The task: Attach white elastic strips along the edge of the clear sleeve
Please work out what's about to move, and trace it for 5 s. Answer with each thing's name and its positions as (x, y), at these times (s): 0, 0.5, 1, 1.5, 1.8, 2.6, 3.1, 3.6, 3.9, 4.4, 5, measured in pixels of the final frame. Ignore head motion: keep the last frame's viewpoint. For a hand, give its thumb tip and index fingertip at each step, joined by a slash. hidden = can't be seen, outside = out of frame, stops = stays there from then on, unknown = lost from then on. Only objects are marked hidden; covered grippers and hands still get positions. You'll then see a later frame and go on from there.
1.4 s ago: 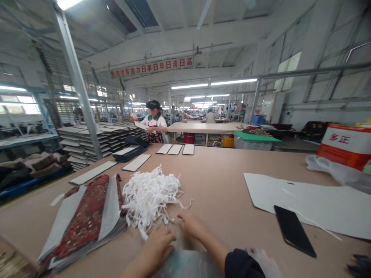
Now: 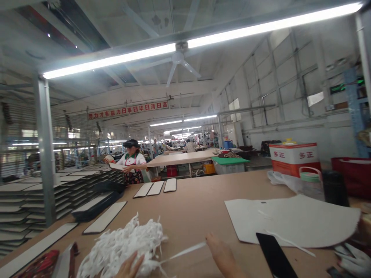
white elastic strip: hidden hidden (175, 277) (187, 233) (246, 231) outside outside outside outside outside outside
pile of white elastic strips: hidden hidden hidden (131, 248) (123, 255) (125, 260) stops
right hand: (215, 245)/(207, 244) outside/(154, 270) (171, 257)/(170, 257) (202, 228)/(201, 232) (245, 219)/(244, 217) outside outside outside outside outside outside

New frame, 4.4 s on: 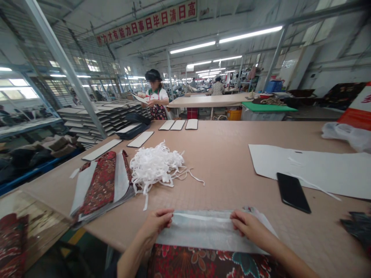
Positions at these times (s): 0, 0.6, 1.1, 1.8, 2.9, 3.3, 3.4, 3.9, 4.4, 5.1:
white elastic strip: (202, 218) (200, 218) (200, 216) (198, 215) (203, 213) (204, 212) (205, 212) (210, 211) (212, 212) (208, 210)
left hand: (173, 215)/(173, 211) (171, 216)/(168, 214) (168, 211)/(168, 213) (166, 217)/(168, 211) (170, 224)/(184, 214) (180, 221)/(187, 216) (183, 222)/(187, 219) (206, 220)/(209, 216) (217, 222)/(220, 218) (221, 223)/(228, 214)
right hand: (234, 221)/(234, 226) (232, 219)/(232, 225) (231, 219)/(227, 219) (229, 216)/(226, 215) (229, 213)/(226, 214) (229, 214)/(226, 216) (229, 214)/(226, 216) (230, 216)/(227, 218) (259, 212)/(254, 212) (262, 213)/(257, 209)

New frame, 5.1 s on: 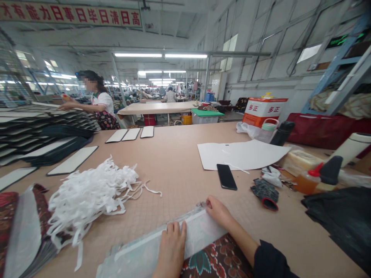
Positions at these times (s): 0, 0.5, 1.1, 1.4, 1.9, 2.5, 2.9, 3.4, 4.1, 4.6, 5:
red floral fabric sleeve with translucent white edge: (189, 253) (189, 253) (189, 253) (200, 247) (201, 245) (202, 246) (202, 247) (197, 251) (184, 263) outside outside
white elastic strip: (166, 228) (158, 234) (171, 224) (168, 227) (168, 226) (169, 227) (166, 229) (166, 231) hidden hidden hidden
left hand: (179, 237)/(185, 223) (161, 247)/(168, 233) (160, 235)/(165, 234) (203, 211)/(202, 208) (203, 211)/(206, 210) (203, 214)/(206, 208) (203, 214)/(206, 208) (197, 212)/(199, 212) (156, 244)/(161, 242) (132, 255)/(138, 249) (130, 258)/(128, 263)
right hand: (211, 208)/(207, 205) (201, 226)/(194, 225) (213, 213)/(212, 213) (213, 210)/(211, 208) (209, 205)/(207, 204) (208, 204)/(207, 204) (207, 201)/(206, 201) (207, 207)/(202, 208) (208, 219)/(203, 222) (159, 243)/(155, 246) (140, 256)/(140, 256)

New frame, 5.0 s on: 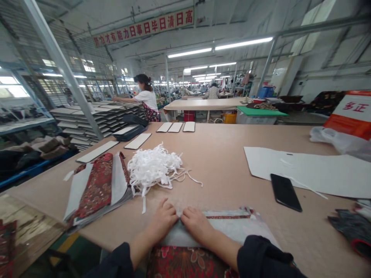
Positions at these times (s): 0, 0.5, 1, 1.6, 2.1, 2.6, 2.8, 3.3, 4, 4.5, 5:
red floral fabric sleeve with translucent white edge: (197, 247) (198, 249) (197, 249) (194, 249) (197, 248) (197, 248) (196, 248) (195, 249) (194, 251) (194, 249) (205, 246)
left hand: (178, 219)/(176, 222) (168, 227)/(171, 225) (163, 224)/(167, 224) (162, 219)/(164, 219) (162, 215)/(163, 217) (164, 218)/(164, 206) (165, 218)/(164, 205) (164, 222)/(167, 221) (164, 225)/(169, 216) (164, 225)/(169, 217) (166, 219)/(171, 217)
right hand: (184, 221)/(184, 222) (185, 222)/(183, 224) (171, 224)/(169, 224) (172, 219)/(167, 223) (172, 218)/(168, 221) (174, 215)/(167, 213) (174, 214)/(166, 212) (172, 214)/(166, 217) (168, 213)/(165, 214) (168, 211)/(166, 212) (203, 222)/(202, 222)

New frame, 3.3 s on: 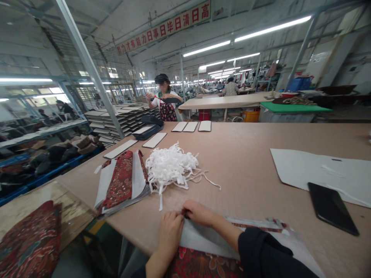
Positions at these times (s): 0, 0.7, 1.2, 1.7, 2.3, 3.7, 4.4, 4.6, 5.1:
red floral fabric sleeve with translucent white edge: (213, 254) (211, 255) (210, 253) (224, 252) (237, 259) (234, 256) stops
white elastic strip: hidden hidden hidden hidden hidden hidden (247, 193) (243, 186) (268, 169)
left hand: (181, 221)/(183, 221) (181, 224)/(186, 216) (180, 224)/(185, 217) (183, 218)/(188, 217) (209, 248)/(210, 252) (186, 216)/(186, 219) (169, 179)/(175, 174) (177, 178)/(180, 173) (207, 178)/(209, 178)
right hand: (188, 214)/(183, 217) (185, 212)/(181, 213) (185, 210)/(182, 211) (222, 227)/(221, 227) (270, 254)/(263, 250) (255, 216)/(247, 211) (275, 191)/(276, 198) (275, 192)/(274, 194) (300, 173)/(297, 168)

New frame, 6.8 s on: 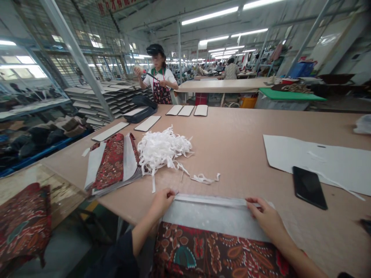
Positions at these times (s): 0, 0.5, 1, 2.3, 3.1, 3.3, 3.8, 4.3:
red floral fabric sleeve with translucent white edge: (212, 233) (212, 233) (212, 233) (212, 233) (212, 233) (212, 233) (230, 225) (231, 225)
white elastic strip: (210, 201) (210, 199) (212, 199) (225, 196) (216, 197) (223, 197) (211, 197) (215, 197)
left hand: (172, 198)/(174, 198) (173, 196)/(174, 196) (179, 202)/(183, 197) (223, 207)/(230, 200) (174, 201)/(180, 199) (200, 198)/(203, 200) (261, 201)/(258, 200) (259, 202)/(263, 201)
right hand: (248, 203)/(247, 201) (248, 204)/(246, 203) (247, 202)/(246, 203) (268, 203)/(264, 201) (278, 212)/(267, 209) (273, 208)/(269, 208) (273, 205)/(271, 199) (269, 200)/(266, 200)

